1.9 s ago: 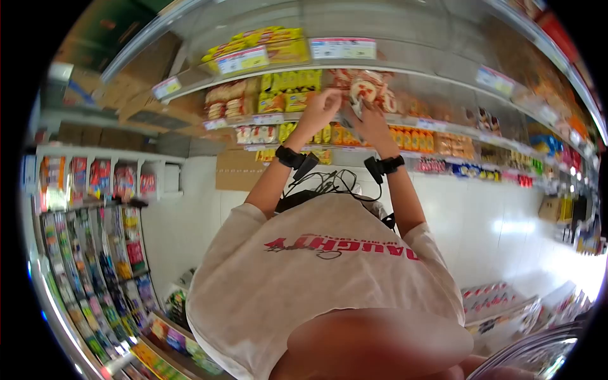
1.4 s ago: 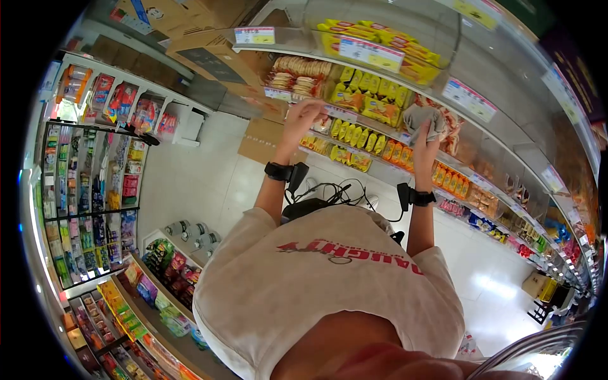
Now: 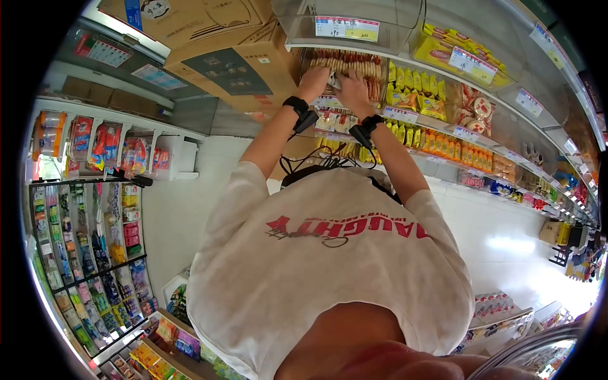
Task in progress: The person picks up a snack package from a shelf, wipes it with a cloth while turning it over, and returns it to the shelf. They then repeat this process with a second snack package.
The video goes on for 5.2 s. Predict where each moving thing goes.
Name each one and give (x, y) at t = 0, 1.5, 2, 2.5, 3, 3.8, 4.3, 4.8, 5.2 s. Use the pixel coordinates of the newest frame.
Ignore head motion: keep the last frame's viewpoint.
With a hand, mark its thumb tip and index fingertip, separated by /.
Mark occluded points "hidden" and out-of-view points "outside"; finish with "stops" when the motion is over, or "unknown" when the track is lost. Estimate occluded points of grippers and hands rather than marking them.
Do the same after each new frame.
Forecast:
grey cloth: (335, 82) (383, 75) (352, 85) (333, 103) (337, 108) (429, 129) (471, 159) (453, 162) (439, 162)
round rice cracker pack with red print: hidden (330, 82) (323, 105) (297, 121) (307, 104) (411, 120) (448, 148) (446, 165) (421, 166)
left hand: (323, 78)/(324, 78) (314, 76)/(317, 70) (313, 100)/(312, 97) (290, 115)/(287, 108) (307, 115)/(296, 94) (406, 109)/(411, 99) (439, 141)/(433, 141) (458, 169)/(446, 178) (431, 166)/(422, 155)
right hand: (337, 89)/(338, 75) (384, 67)/(380, 69) (336, 87)/(336, 84) (319, 102)/(317, 100) (316, 114)/(321, 108) (411, 138)/(408, 134) (453, 171)/(464, 148) (452, 163)/(445, 148) (443, 156)/(432, 145)

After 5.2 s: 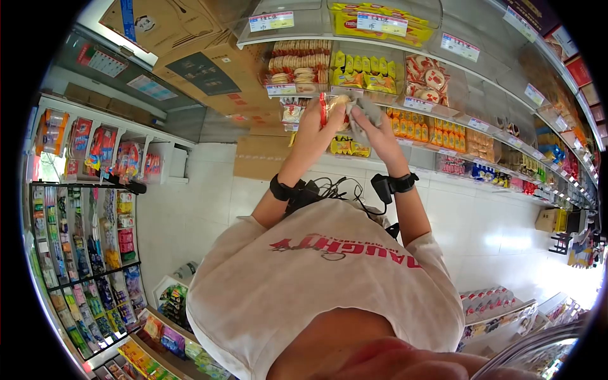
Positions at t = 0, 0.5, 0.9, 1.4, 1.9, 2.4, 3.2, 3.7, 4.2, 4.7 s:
grey cloth: (367, 114) (329, 111) (323, 124) (354, 138) (437, 166) (449, 180) (417, 137) (440, 125) (434, 90) (427, 89)
round rice cracker pack with red print: (335, 111) (297, 125) (280, 133) (317, 137) (412, 160) (437, 158) (406, 104) (427, 97) (441, 78) hidden
left hand: (341, 107)/(338, 104) (298, 126)/(300, 127) (277, 135)/(278, 133) (303, 135)/(309, 133) (409, 167)/(407, 166) (440, 153)/(439, 153) (390, 88)/(400, 98) (414, 89)/(414, 103) (433, 100)/(429, 88) (431, 113)/(426, 97)
right hand: (365, 105)/(360, 102) (325, 107)/(323, 106) (314, 114)/(317, 111) (350, 131)/(349, 125) (439, 157)/(436, 148) (445, 170)/(440, 168) (426, 127)/(420, 121) (430, 114)/(431, 115) (430, 91)/(437, 90) (426, 91)/(428, 81)

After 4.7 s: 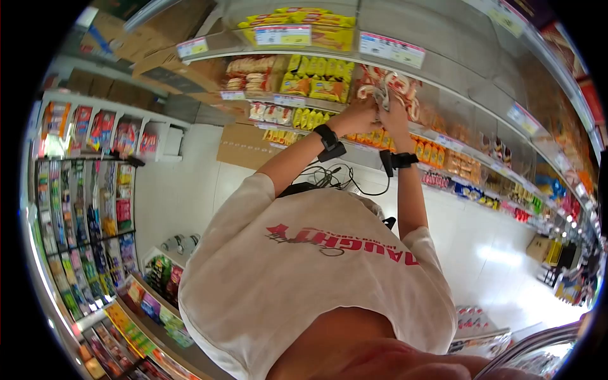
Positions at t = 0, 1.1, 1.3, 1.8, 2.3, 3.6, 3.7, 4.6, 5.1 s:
grey cloth: (382, 97) (240, 78) (246, 78) (263, 78) (246, 96) (315, 161) (324, 157) (271, 144) (277, 131)
round rice cracker pack with red print: hidden hidden hidden (225, 76) (225, 105) (288, 155) (283, 158) (253, 147) (262, 152)
left hand: (381, 126)/(380, 106) (242, 77)/(243, 72) (245, 79)/(246, 76) (213, 72)/(213, 71) (215, 103)/(222, 99) (281, 154)/(281, 142) (279, 157)/(280, 143) (252, 145)/(240, 128) (243, 151)/(265, 146)
right hand: (378, 99)/(384, 87) (238, 84)/(243, 72) (249, 87)/(250, 72) (259, 69)/(262, 72) (236, 91)/(244, 88) (304, 155)/(310, 146) (320, 151)/(326, 145) (258, 146)/(264, 143) (265, 147)/(275, 132)

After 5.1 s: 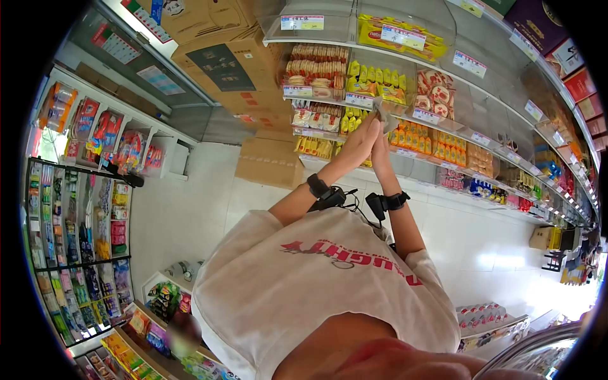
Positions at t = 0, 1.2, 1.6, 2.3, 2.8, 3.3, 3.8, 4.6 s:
grey cloth: (382, 116) (344, 117) (371, 116) (387, 146) (387, 128) (363, 128) (355, 127) (354, 123)
round rice cracker pack with red print: (374, 131) hidden hidden (370, 133) (348, 120) (349, 147) (344, 145) (318, 108)
left hand: (375, 122)/(381, 124) (340, 106)/(349, 109) (365, 124)/(368, 141) (364, 111)/(362, 122) (340, 103)/(345, 114) (350, 133)/(349, 133) (342, 131)/(343, 130) (311, 110)/(311, 104)
right hand: (375, 128)/(373, 119) (342, 134)/(347, 107) (368, 119)/(366, 115) (389, 140)/(383, 128) (388, 120)/(381, 118) (359, 128)/(355, 125) (350, 130)/(351, 127) (361, 113)/(351, 118)

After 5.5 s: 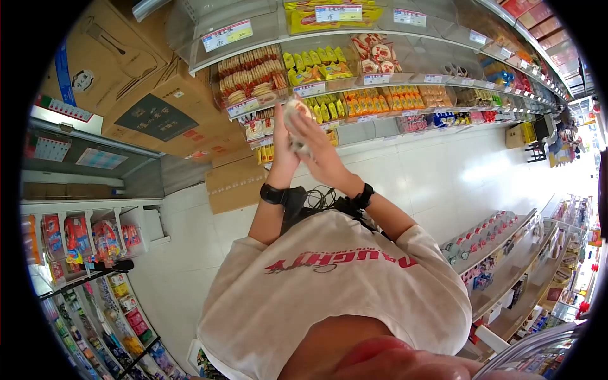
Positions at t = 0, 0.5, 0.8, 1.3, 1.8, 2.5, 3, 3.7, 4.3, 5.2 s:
grey cloth: (297, 128) (397, 117) (424, 130) (435, 127) (425, 110) (400, 94) (397, 75) (407, 63) (387, 56) (295, 79)
round rice cracker pack with red print: (293, 116) (390, 109) (414, 112) (421, 118) (401, 100) (383, 111) (390, 82) (402, 49) hidden hidden
left hand: (275, 106)/(296, 105) (390, 108)/(393, 111) (406, 107)/(402, 121) (430, 120)/(418, 114) (402, 99)/(389, 88) (385, 109)/(384, 102) (388, 63)/(395, 67) (396, 53)/(388, 49) (364, 66)/(357, 63) (233, 86)/(240, 86)
right hand: (299, 151)/(290, 126) (400, 110)/(387, 103) (423, 125)/(413, 118) (429, 124)/(421, 120) (419, 104)/(415, 103) (391, 95)/(391, 92) (399, 88)/(398, 69) (414, 74)/(411, 57) (389, 62)/(385, 49) (296, 77)/(292, 76)

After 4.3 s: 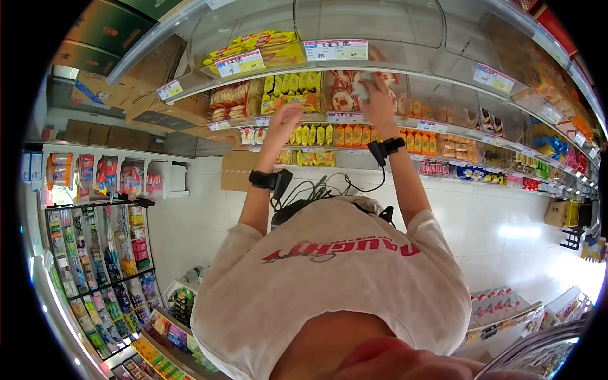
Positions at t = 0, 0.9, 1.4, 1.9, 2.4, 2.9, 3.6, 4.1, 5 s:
grey cloth: (364, 90) (238, 118) (220, 102) (224, 111) (227, 97) (211, 115) (198, 142) (239, 127) (293, 152)
round rice cracker pack with red print: hidden hidden hidden hidden (202, 107) (197, 127) (195, 135) (215, 142) (265, 160)
left hand: (299, 111)/(301, 104) (200, 114)/(207, 113) (211, 111)/(214, 107) (222, 111)/(220, 109) (199, 105)/(200, 100) (192, 123)/(195, 120) (187, 127)/(206, 127) (225, 130)/(251, 132) (251, 148)/(262, 139)
right hand: (365, 99)/(363, 81) (235, 118)/(240, 113) (220, 110)/(223, 100) (230, 117)/(227, 105) (222, 95)/(228, 92) (205, 111)/(207, 109) (200, 143)/(195, 130) (235, 137)/(238, 126) (282, 152)/(283, 150)

